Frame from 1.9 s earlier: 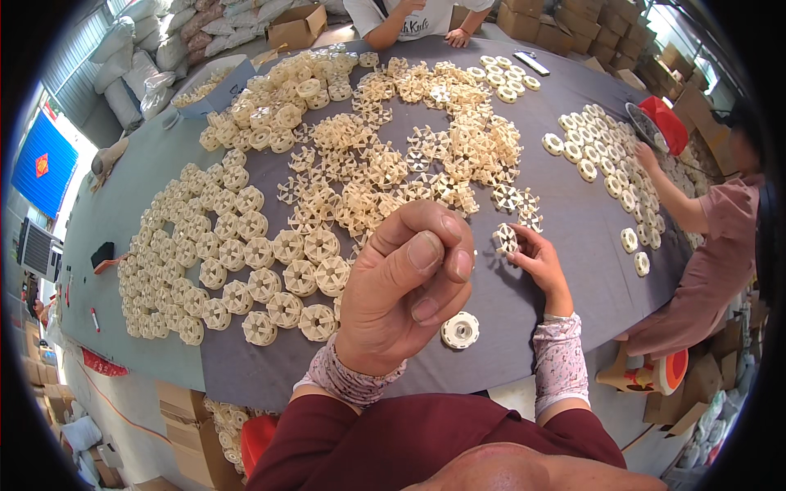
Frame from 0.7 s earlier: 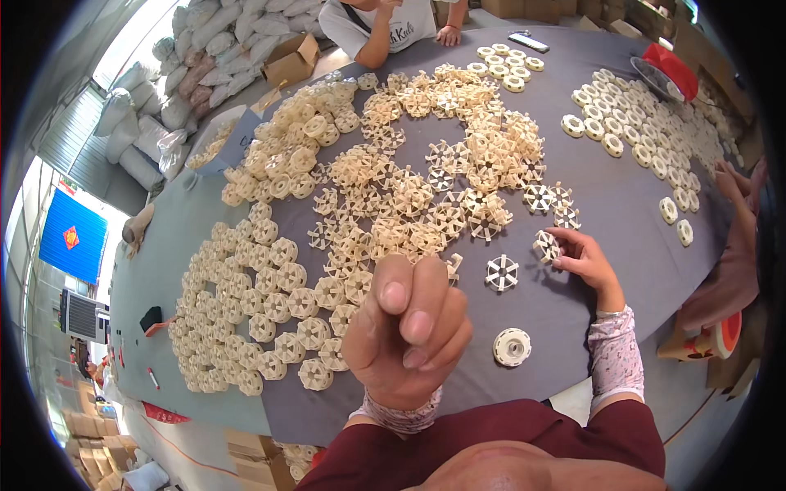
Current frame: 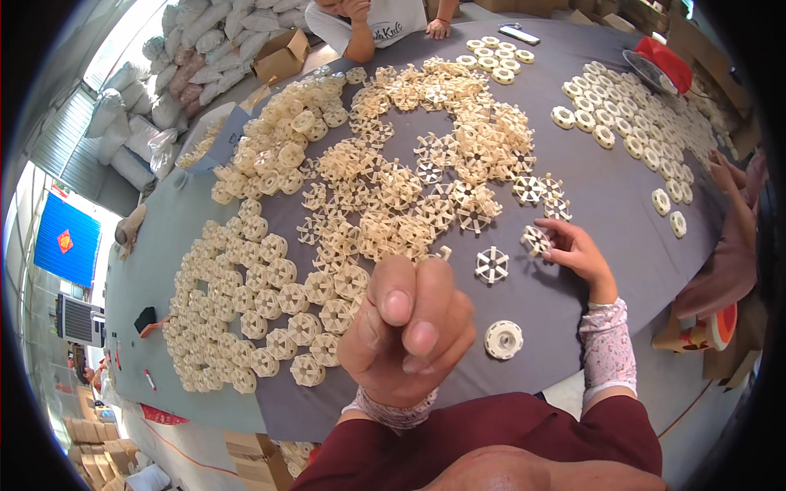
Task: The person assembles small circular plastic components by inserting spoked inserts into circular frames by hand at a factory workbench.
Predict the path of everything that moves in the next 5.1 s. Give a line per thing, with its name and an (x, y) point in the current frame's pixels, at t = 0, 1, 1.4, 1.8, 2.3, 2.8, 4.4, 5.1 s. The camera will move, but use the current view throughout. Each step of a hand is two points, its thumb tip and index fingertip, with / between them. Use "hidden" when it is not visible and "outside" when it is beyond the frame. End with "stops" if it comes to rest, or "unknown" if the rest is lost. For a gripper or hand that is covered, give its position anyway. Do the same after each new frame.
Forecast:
cream spoked plastic insert: (536, 241) (555, 283) (554, 286) (507, 340) (495, 346) (441, 338) (418, 343) (418, 343)
white circular plastic frame: (504, 340) (504, 340) (504, 342) (501, 343) (495, 347) (440, 341) (417, 344) (417, 344)
left hand: (356, 318)/(384, 318) (509, 361)/(492, 309) (508, 351)/(508, 328) (497, 352)/(494, 320) (496, 361)/(496, 322) (452, 356)/(434, 322) (169, 309)/(170, 314) (159, 303)/(164, 304)
right hand: (545, 257)/(535, 225) (557, 295)/(561, 264) (559, 299)/(563, 269) (521, 355)/(511, 322) (531, 326)/(519, 293) (516, 270)/(509, 250) (513, 289)/(512, 285) (485, 308)/(490, 303)

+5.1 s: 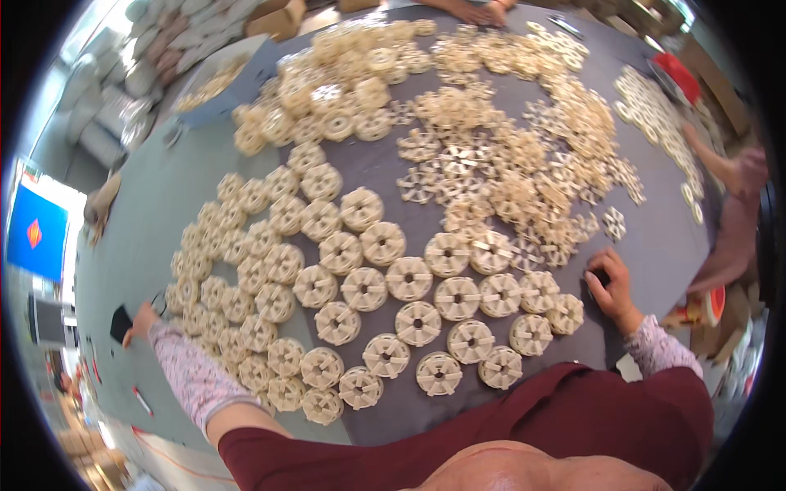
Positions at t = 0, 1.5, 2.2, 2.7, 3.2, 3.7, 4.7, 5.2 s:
orange hand brush with black bristles: (125, 328) (713, 232) (708, 187) (700, 160) (686, 139) (674, 122) (644, 114) (641, 133)
batch of white circular plastic frames: (657, 129) (657, 129) (657, 129) (657, 129) (660, 141) (658, 150) (639, 171) (628, 204)
white circular plastic frame: hidden hidden hidden (650, 135) (648, 141) (635, 147) (594, 136) (590, 172)
left hand: (143, 300)/(148, 300) (632, 311)/(638, 291) (632, 321)/(639, 301) (628, 316)/(633, 308) (609, 330)/(615, 320) (625, 326)/(630, 315) (639, 317)/(643, 311) (652, 330)/(657, 324)
right hand: (590, 277)/(594, 272) (691, 263)/(693, 260) (703, 216)/(701, 215) (700, 191)/(701, 190) (695, 174)/(695, 169) (684, 158)/(683, 153) (663, 158)/(661, 152) (655, 179)/(654, 172)

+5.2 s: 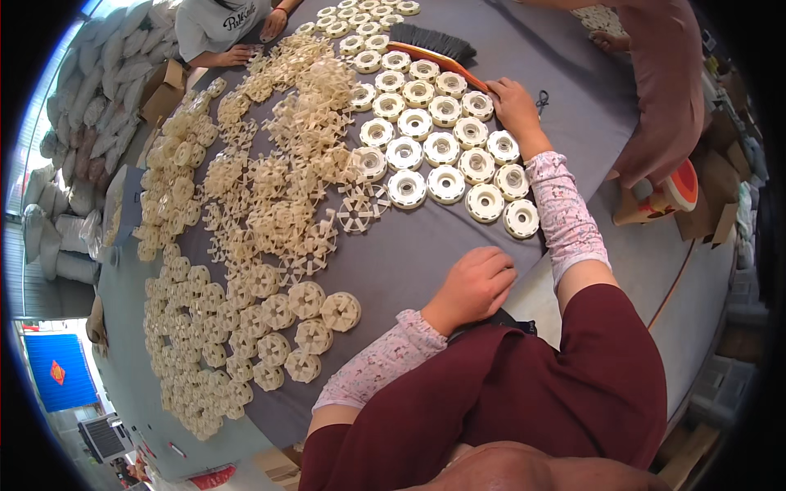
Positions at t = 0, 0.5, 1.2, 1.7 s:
orange hand brush with black bristles: (437, 55) (428, 78) (475, 80) (475, 80)
batch of white circular plastic frames: (442, 145) (418, 182) (411, 203) (411, 203)
white circular plastic frame: (415, 123) (388, 149) (395, 162) (558, 78)
left hand: (510, 284)/(513, 276) (514, 329)/(512, 322) (516, 321)/(512, 317) (516, 320)/(512, 316)
right hand: (489, 91)/(486, 84) (473, 131)/(472, 120) (404, 176)/(376, 150) (548, 94)/(559, 82)

